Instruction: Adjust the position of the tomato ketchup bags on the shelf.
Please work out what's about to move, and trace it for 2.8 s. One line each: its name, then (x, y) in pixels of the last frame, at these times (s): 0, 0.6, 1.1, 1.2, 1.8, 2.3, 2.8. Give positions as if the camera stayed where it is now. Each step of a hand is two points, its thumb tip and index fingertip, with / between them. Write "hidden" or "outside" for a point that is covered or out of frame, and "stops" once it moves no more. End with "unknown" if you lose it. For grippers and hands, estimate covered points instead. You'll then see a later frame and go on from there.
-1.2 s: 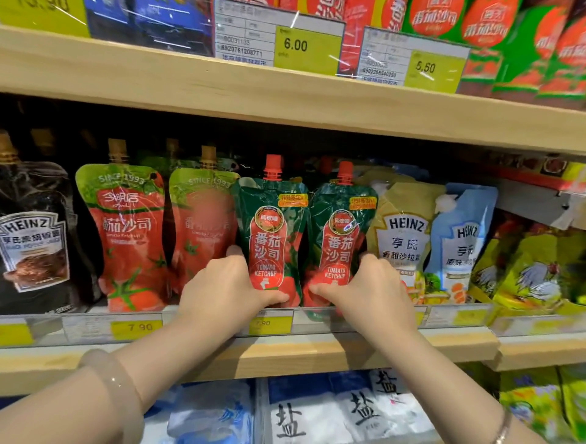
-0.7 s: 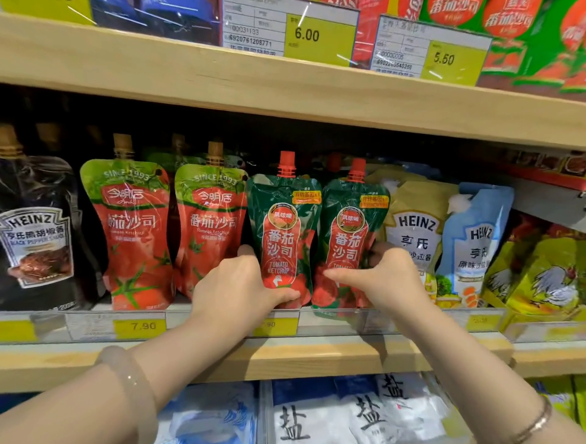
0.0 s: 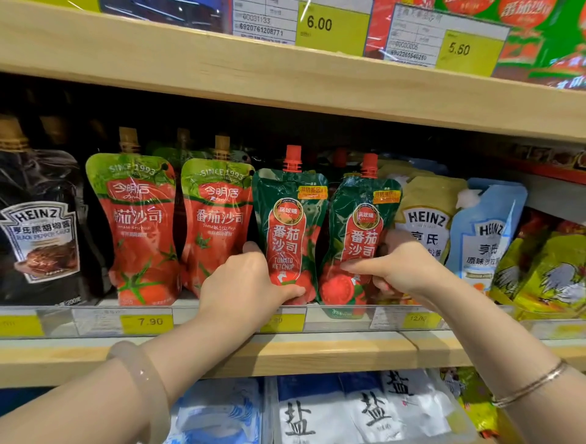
left hand: (308, 282)/(259, 261) (188, 274)/(147, 257) (170, 277)/(104, 213) (170, 276)/(100, 210) (166, 273)/(94, 211) (167, 276)/(92, 209) (164, 279)/(93, 224)
right hand: (340, 266)/(374, 273) (264, 284)/(287, 260) (187, 266)/(209, 269) (190, 265)/(222, 257) (210, 260)/(244, 228) (201, 251)/(240, 223) (193, 257)/(229, 241)

